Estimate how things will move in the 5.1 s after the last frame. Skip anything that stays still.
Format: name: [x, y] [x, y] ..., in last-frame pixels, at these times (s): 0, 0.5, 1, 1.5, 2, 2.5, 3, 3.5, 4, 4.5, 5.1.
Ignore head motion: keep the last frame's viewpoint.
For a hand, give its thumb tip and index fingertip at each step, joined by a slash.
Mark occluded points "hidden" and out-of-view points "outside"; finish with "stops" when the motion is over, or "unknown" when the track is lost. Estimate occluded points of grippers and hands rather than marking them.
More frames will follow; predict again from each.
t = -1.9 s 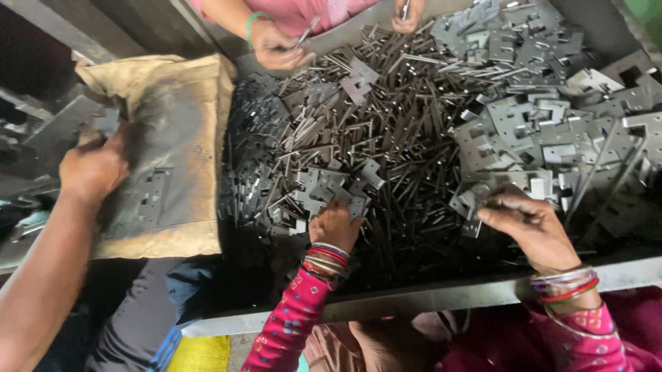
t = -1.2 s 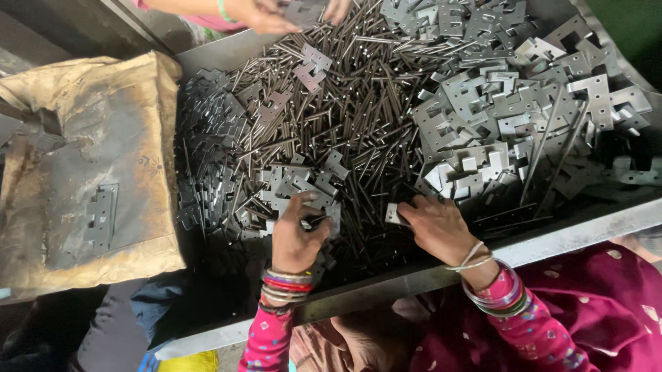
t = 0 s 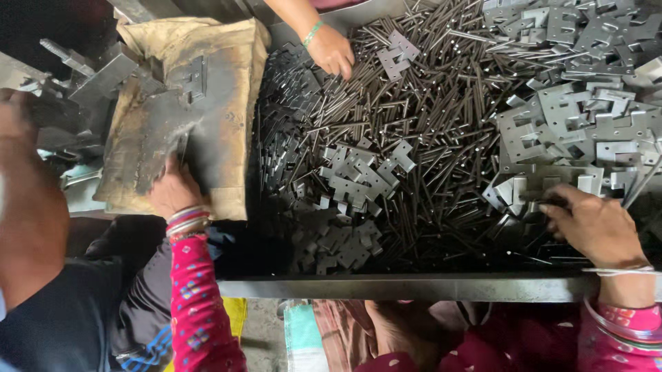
steel hinge leaf: [178, 151] [166, 165] [166, 165] [166, 165] hidden hidden hidden hidden hidden hidden hidden
steel hinge leaf: [548, 191] [550, 183] [519, 193] [486, 199] [481, 202] [188, 138] [210, 151] [210, 151] [210, 151] [210, 151] hidden
steel hinge leaf: hidden hidden hidden [389, 184] [459, 201] [186, 137] [209, 151] [209, 151] [209, 151] [209, 151] hidden
steel hinge leaf: hidden hidden hidden hidden hidden [515, 191] [488, 212] [475, 199] [532, 178] [454, 198] [185, 149]
steel hinge leaf: hidden hidden hidden hidden hidden hidden [346, 156] [379, 168] [380, 179] [444, 196] [187, 148]
steel hinge pin: hidden hidden hidden hidden hidden hidden hidden [456, 212] [483, 216] hidden hidden
left hand: [180, 159]/[160, 144] [358, 121]/[341, 80] [417, 156]/[401, 133] [343, 180]/[343, 159] [429, 233]/[422, 197] [160, 159]/[157, 148] [336, 165]/[331, 157] [361, 180]/[355, 174] [340, 189]/[351, 184] [422, 230]/[419, 202] [179, 162]/[161, 150]
right hand: [545, 210]/[550, 199] [608, 201]/[606, 201] [485, 206]/[495, 192] [474, 223]/[481, 202] [466, 201]/[456, 184] [496, 216]/[521, 218] [498, 212]/[491, 205] [456, 220]/[463, 210] [492, 198]/[495, 191] [428, 220]/[437, 186] [501, 220]/[503, 198]

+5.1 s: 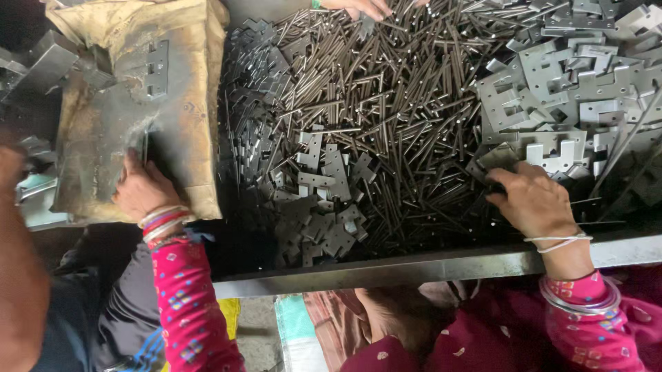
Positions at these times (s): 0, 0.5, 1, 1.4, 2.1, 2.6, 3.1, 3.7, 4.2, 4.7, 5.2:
steel hinge leaf: [143, 145] [174, 134] [174, 134] [174, 134] [174, 134] hidden hidden hidden hidden hidden hidden
steel hinge leaf: [146, 143] [179, 132] [179, 132] [179, 132] [179, 132] hidden hidden hidden hidden hidden hidden
steel hinge leaf: [496, 165] [513, 177] [506, 205] [594, 165] [410, 202] [141, 126] [139, 149] [139, 149] [139, 149] [139, 149] hidden
steel hinge leaf: hidden [341, 154] [365, 166] [329, 159] [404, 207] [144, 124] [148, 145] [148, 145] [148, 145] [148, 145] hidden
steel hinge leaf: hidden hidden hidden hidden hidden [548, 182] [526, 175] [434, 190] [574, 157] [425, 194] [222, 142]
steel hinge leaf: hidden hidden hidden hidden hidden hidden [329, 160] [365, 174] [355, 174] [417, 194] [225, 140]
steel hinge pin: hidden hidden [495, 202] [536, 202] hidden hidden hidden hidden hidden hidden hidden
steel hinge pin: hidden hidden hidden hidden hidden [521, 200] [499, 199] hidden hidden hidden hidden
left hand: [144, 157]/[122, 145] [356, 170]/[334, 173] [343, 162]/[354, 166] [315, 156]/[316, 148] [391, 211]/[390, 186] [151, 146]/[132, 124] [333, 165]/[320, 160] [359, 179]/[355, 167] [330, 168]/[342, 161] [408, 214]/[409, 190] [217, 166]/[210, 146]
right hand: [491, 199]/[493, 176] [527, 181]/[537, 173] [485, 222]/[492, 207] [548, 173]/[547, 166] [505, 195]/[518, 172] [540, 195]/[544, 175] [547, 188]/[543, 180] [426, 199]/[440, 191] [554, 146]/[548, 143] [421, 213]/[427, 171] [546, 172]/[563, 157]

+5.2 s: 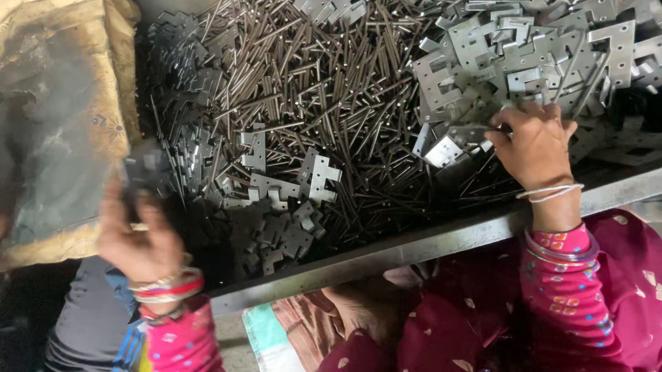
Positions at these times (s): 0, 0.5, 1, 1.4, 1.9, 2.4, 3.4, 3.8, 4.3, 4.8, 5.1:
steel hinge leaf: [145, 174] [39, 215] hidden hidden hidden hidden hidden hidden hidden hidden hidden
steel hinge leaf: [148, 170] [49, 207] hidden hidden hidden hidden hidden hidden hidden hidden hidden
steel hinge leaf: [476, 134] [465, 133] [388, 183] [485, 143] [209, 173] [46, 196] [46, 196] hidden hidden hidden hidden
steel hinge leaf: [324, 179] [324, 179] [318, 187] [289, 168] [211, 167] [59, 189] [59, 189] hidden hidden hidden hidden
steel hinge leaf: hidden hidden hidden hidden [443, 158] [440, 161] [415, 181] [404, 189] [83, 168] [40, 205] [40, 205]
steel hinge leaf: hidden hidden hidden hidden hidden hidden [281, 194] [335, 185] [80, 162] [51, 207] [51, 207]
steel hinge leaf: hidden hidden hidden hidden hidden hidden hidden hidden [436, 143] [428, 150] [393, 208]
left hand: [144, 200]/[131, 181] [161, 190]/[124, 181] [332, 189]/[319, 181] [284, 168]/[282, 163] [216, 204]/[209, 181] [148, 191]/[132, 191] [256, 195]/[269, 183] [337, 202]/[325, 177] [89, 201]/[80, 183] [202, 181]/[192, 170] [300, 178]/[291, 157]
right hand: [487, 141]/[499, 123] [483, 130]/[476, 121] [395, 193]/[397, 178] [497, 108]/[479, 110] [452, 158]/[462, 138] [464, 162]/[462, 156] [410, 200]/[413, 194] [395, 169]/[376, 171] [428, 166]/[436, 141] [429, 173]/[448, 147] [484, 130]/[484, 116]

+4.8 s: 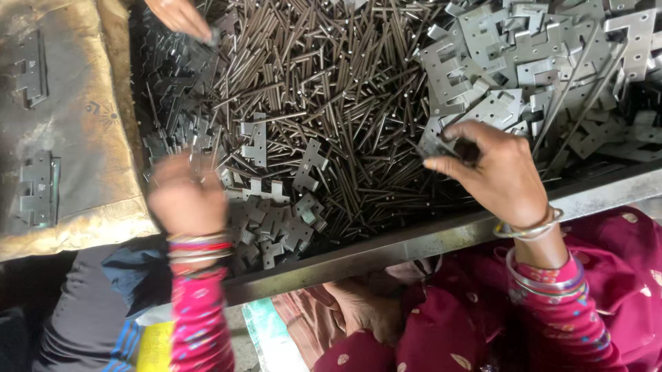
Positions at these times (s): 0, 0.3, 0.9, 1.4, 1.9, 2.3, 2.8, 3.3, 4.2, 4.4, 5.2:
steel hinge leaf: [455, 145] [457, 132] [380, 152] [468, 138] [261, 189] [60, 163] [28, 196] [28, 196] [28, 196] hidden hidden
steel hinge leaf: [309, 165] [301, 157] [296, 152] [281, 156] [248, 172] [63, 161] [45, 183] [45, 183] [45, 183] hidden hidden
steel hinge leaf: [434, 139] [397, 199] [397, 199] [397, 199] [386, 197] [391, 199] [416, 123] [425, 122] [366, 185] [315, 197] [12, 202]
steel hinge leaf: hidden hidden hidden hidden hidden hidden [289, 213] [297, 197] [344, 196] [314, 194] [23, 193]
left hand: [203, 173]/[192, 162] [302, 170]/[292, 150] [257, 156]/[269, 147] [273, 157]/[279, 145] [243, 212]/[245, 217] [57, 182]/[29, 177] [302, 212]/[290, 210] [297, 194]/[293, 194] [358, 209]/[342, 179] [316, 209]/[313, 184] [235, 147]/[215, 148]
right hand: [433, 165]/[453, 139] [491, 121]/[491, 107] [382, 160]/[383, 152] [452, 126]/[446, 119] [382, 222]/[368, 197] [395, 217]/[377, 207] [471, 122]/[472, 91] [413, 127]/[402, 112] [371, 175]/[363, 163] [355, 202]/[360, 156] [464, 84]/[460, 67]

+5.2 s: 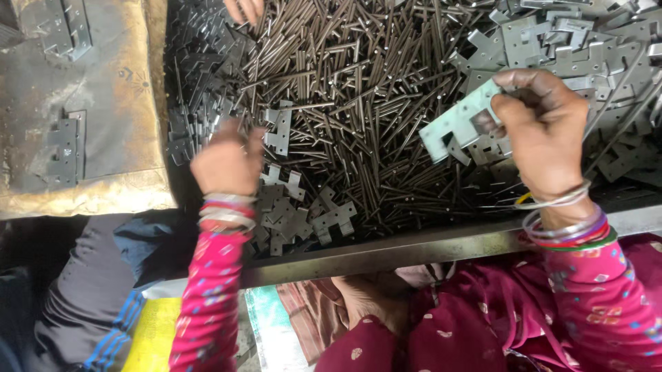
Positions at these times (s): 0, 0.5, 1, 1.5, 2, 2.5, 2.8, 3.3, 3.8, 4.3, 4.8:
steel hinge leaf: [463, 120] [451, 130] [405, 137] [363, 183] [216, 141] [50, 165] [50, 165] [50, 165] [50, 165] [50, 165] hidden
steel hinge leaf: [278, 127] [296, 125] [265, 167] [357, 186] [223, 135] [67, 153] [67, 153] [67, 153] [67, 153] [67, 153] hidden
steel hinge leaf: hidden hidden hidden hidden [488, 110] [439, 133] [557, 124] [379, 182] [464, 158] [347, 185] [166, 137]
steel hinge leaf: hidden hidden hidden hidden hidden hidden [254, 168] [303, 165] [264, 176] [345, 188] [168, 134]
left hand: [257, 137]/[237, 136] [284, 142]/[279, 140] [268, 157]/[269, 144] [368, 192]/[354, 162] [230, 179]/[226, 162] [192, 167]/[167, 147] [299, 184]/[282, 174] [285, 174]/[277, 160] [251, 167]/[258, 162] [341, 207]/[334, 178] [162, 170]/[155, 149]
right hand: [503, 97]/[500, 80] [428, 148]/[413, 137] [395, 155]/[397, 149] [356, 172]/[348, 152] [491, 113]/[501, 107] [486, 120]/[487, 110] [634, 93]/[548, 105] [382, 197]/[389, 180] [463, 122]/[448, 125] [421, 154]/[435, 113] [503, 109]/[518, 109]

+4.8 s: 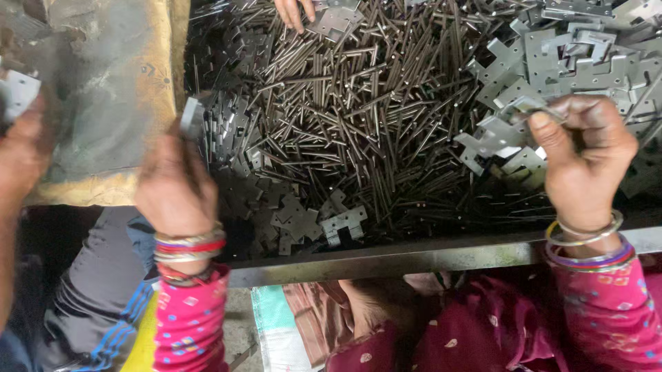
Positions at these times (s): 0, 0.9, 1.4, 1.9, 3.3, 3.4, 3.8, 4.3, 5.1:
steel hinge leaf: [190, 119] [86, 113] hidden hidden hidden hidden hidden hidden hidden
steel hinge leaf: [192, 116] [97, 109] hidden hidden hidden hidden hidden hidden hidden
steel hinge leaf: [522, 116] [449, 164] [438, 158] [388, 183] [74, 130] stops
steel hinge leaf: hidden [294, 203] [298, 186] [381, 186] [90, 123] stops
steel hinge leaf: hidden hidden hidden hidden [599, 130] [575, 139] [365, 208] [470, 166] [359, 184]
steel hinge leaf: [343, 224] [343, 224] [343, 224] [343, 224] [343, 224] [340, 220] [323, 187] [313, 185] [345, 190]
left hand: [183, 151]/[179, 130] [312, 234]/[305, 211] [268, 184]/[269, 166] [388, 217]/[375, 179] [342, 218]/[324, 203] [348, 229]/[335, 210] [324, 193]/[316, 189] [308, 179]/[309, 175] [345, 205]/[342, 178]
right hand: [535, 120]/[549, 122] [426, 173]/[429, 181] [419, 164]/[425, 156] [393, 183]/[391, 156] [649, 85]/[596, 84] [637, 87]/[583, 97] [373, 218]/[383, 208] [476, 135]/[462, 138] [460, 173]/[475, 165]

